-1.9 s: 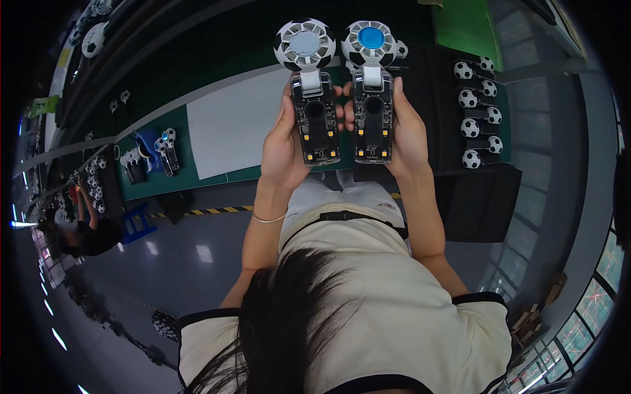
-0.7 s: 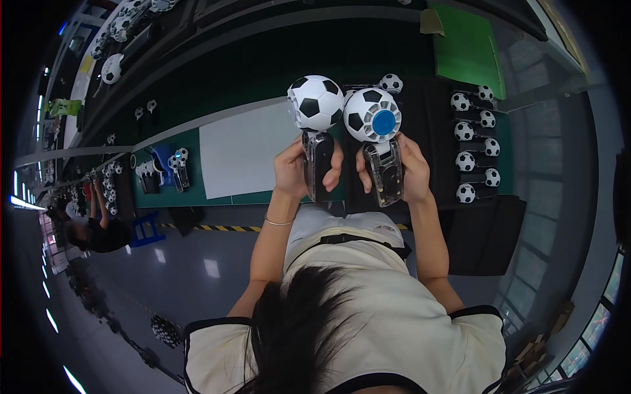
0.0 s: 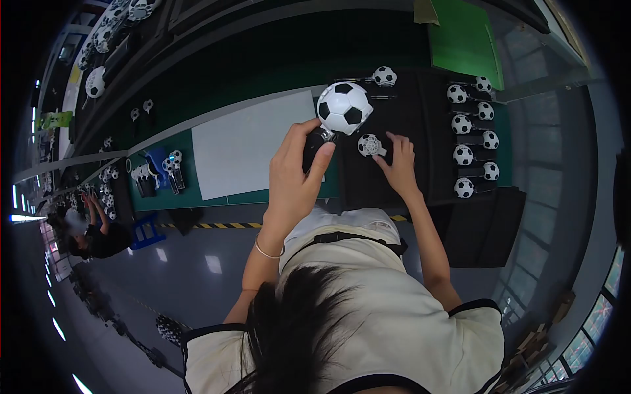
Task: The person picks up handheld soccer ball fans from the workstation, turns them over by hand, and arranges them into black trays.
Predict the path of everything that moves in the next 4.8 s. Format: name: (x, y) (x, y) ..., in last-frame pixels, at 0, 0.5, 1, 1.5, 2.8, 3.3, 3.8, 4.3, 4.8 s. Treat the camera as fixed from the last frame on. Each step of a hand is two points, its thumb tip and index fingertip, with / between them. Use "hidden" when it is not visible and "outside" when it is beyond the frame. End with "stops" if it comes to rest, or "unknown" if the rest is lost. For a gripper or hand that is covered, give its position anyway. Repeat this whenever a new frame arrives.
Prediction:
soccer ball handheld fan: (328, 132) (363, 175) (354, 181) (347, 193) (357, 201) (359, 197) (365, 199) (362, 199) (341, 168)
left hand: (331, 146)/(319, 129) (362, 190)/(353, 168) (352, 193)/(343, 172) (347, 203)/(336, 186) (359, 211)/(347, 203) (361, 210)/(349, 196) (359, 218)/(356, 196) (352, 213)/(350, 192) (326, 160)/(346, 164)
right hand: (379, 153)/(390, 132) (391, 164)/(376, 143) (391, 179)/(392, 163) (383, 191)/(381, 176) (388, 199)/(387, 179) (390, 195)/(389, 179) (393, 209)/(386, 167) (384, 210)/(373, 177) (380, 163)/(388, 144)

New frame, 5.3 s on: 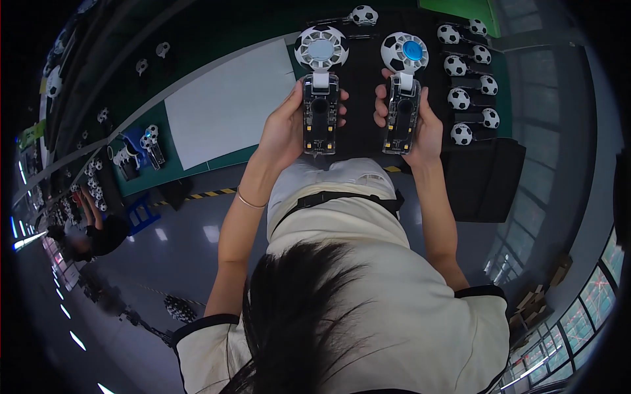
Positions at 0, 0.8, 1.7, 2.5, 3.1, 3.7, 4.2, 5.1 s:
soccer ball handheld fan: (320, 89) (356, 45) stops
soccer ball handheld fan: (403, 91) (431, 81) (424, 71) (421, 75) (369, 79) (336, 68) stops
soccer ball handheld fan: (143, 72) (143, 72) (143, 72) (143, 72) (143, 72) (143, 72) (163, 66) (221, 56)
soccer ball handheld fan: (165, 56) (165, 56) (165, 56) (165, 56) (165, 56) (165, 56) (179, 49) (242, 24)
left hand: (298, 83)/(334, 83) (349, 56)/(353, 40) (381, 119)/(386, 131) (396, 136)/(392, 110) (362, 157)/(351, 141) (285, 134)/(286, 124) (200, 80)/(201, 73) (208, 69)/(233, 48)
right hand: (424, 86)/(382, 74) (458, 82)/(410, 58) (458, 71)/(410, 51) (459, 76)/(408, 58) (371, 88)/(370, 77) (287, 75)/(274, 64) (231, 34)/(234, 19) (320, 39)/(293, 25)

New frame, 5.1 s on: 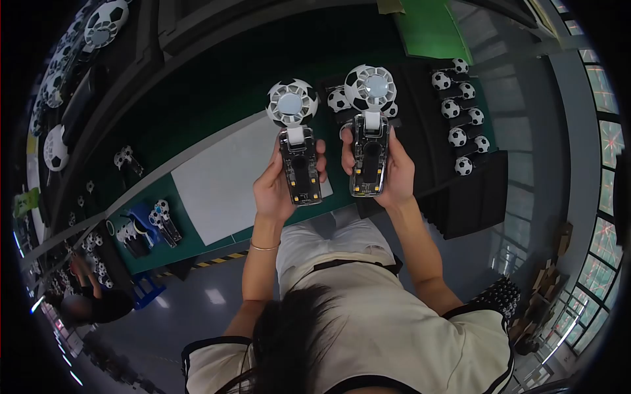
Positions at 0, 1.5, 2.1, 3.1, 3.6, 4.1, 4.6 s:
soccer ball handheld fan: (296, 141) (393, 195) (375, 209) (382, 146) stops
soccer ball handheld fan: (371, 128) (439, 189) (442, 171) (383, 176) (378, 164) stops
soccer ball handheld fan: (131, 161) (131, 161) (131, 161) (131, 161) (131, 161) (154, 140) (102, 175)
left hand: (274, 152)/(295, 129) (406, 215)/(350, 168) (362, 204)/(385, 198) (374, 153)/(373, 141) (249, 214)/(249, 208) (177, 199)/(175, 192) (177, 142)/(169, 138)
right hand: (391, 126)/(364, 110) (438, 198)/(450, 148) (446, 167)/(426, 155) (391, 177)/(384, 168) (354, 169)/(345, 160) (184, 142)/(186, 127) (179, 141)/(181, 140)

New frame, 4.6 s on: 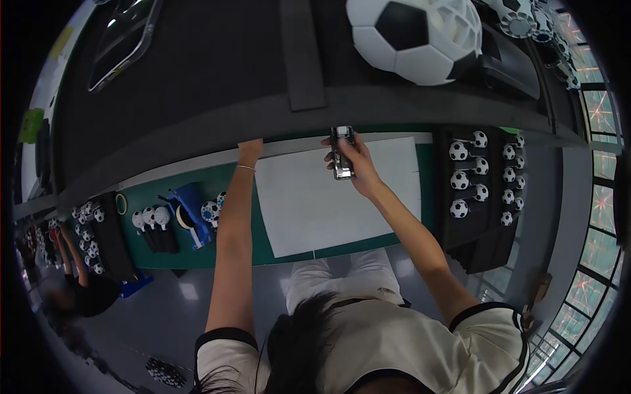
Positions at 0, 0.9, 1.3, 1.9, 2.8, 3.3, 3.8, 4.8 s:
soccer ball handheld fan: hidden (512, 252) (535, 264) (543, 257) (528, 262) (475, 224) (472, 218) (472, 218)
soccer ball handheld fan: (343, 143) (559, 286) (560, 286) (564, 281) (560, 278) (519, 249) (478, 241) hidden
left hand: (262, 127)/(254, 118) (463, 227)/(483, 221) (508, 246)/(517, 243) (526, 245)/(532, 245) (521, 254)/(527, 256) (472, 232)/(474, 220) (435, 230)/(441, 219) (215, 240)/(209, 231)
right hand: (346, 137)/(334, 135) (511, 222)/(503, 202) (526, 235)/(521, 220) (539, 241)/(538, 227) (539, 250)/(534, 247) (500, 244)/(504, 234) (465, 239)/(464, 231) (226, 132)/(235, 115)

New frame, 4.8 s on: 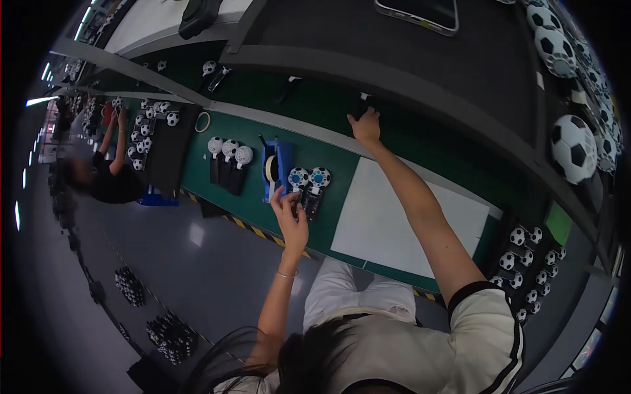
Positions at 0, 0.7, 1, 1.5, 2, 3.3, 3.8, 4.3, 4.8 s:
soccer ball handheld fan: (291, 86) (342, 104) (375, 119) (505, 306) (513, 329) (548, 324) (538, 255) stops
soccer ball handheld fan: (363, 104) (438, 189) (477, 227) (518, 310) (521, 335) (554, 331) (544, 262) stops
left hand: (299, 205)/(299, 194) (308, 103)/(305, 92) (368, 120)/(378, 113) (497, 295)/(510, 303) (511, 323)/(516, 330) (548, 317)/(552, 326) (535, 270)/(539, 252) (510, 297)/(517, 289) (414, 315)/(421, 304)
right hand: (352, 119)/(365, 110) (453, 181)/(432, 172) (489, 227)/(471, 210) (532, 304)/(514, 300) (535, 333)/(523, 324) (557, 330)/(552, 325) (538, 270)/(544, 263) (522, 296)/(529, 290) (476, 288)/(481, 280)

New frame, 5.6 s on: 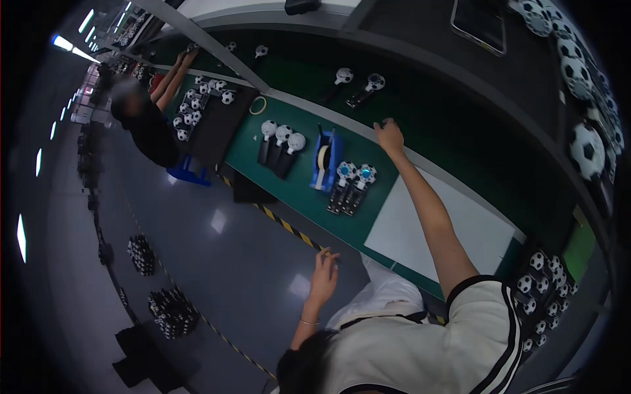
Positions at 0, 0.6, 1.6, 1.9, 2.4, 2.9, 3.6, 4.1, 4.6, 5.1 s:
soccer ball handheld fan: (337, 84) (346, 84) (386, 272) (414, 331) (476, 386) (489, 391) (534, 351) (544, 352) (532, 320) (530, 325)
soccer ball handheld fan: (368, 91) (383, 150) (412, 335) (433, 384) outside outside (537, 387) (548, 377) (542, 340) (543, 340)
left hand: (332, 265)/(334, 254) (339, 98)/(335, 87) (375, 251)/(401, 279) (402, 317)/(427, 334) (474, 377)/(478, 392) (490, 384)/outside (532, 360)/(547, 330) (546, 346)/(551, 348) (524, 333)/(532, 313) (515, 339)/(529, 330)
right hand: (373, 126)/(383, 122) (389, 139)/(383, 140) (446, 322)/(421, 300) (451, 365)/(446, 348) outside/(492, 384) outside/(502, 388) (526, 376)/(543, 362) (543, 370)/(544, 359) (530, 332)/(539, 329) (529, 334)/(536, 331)

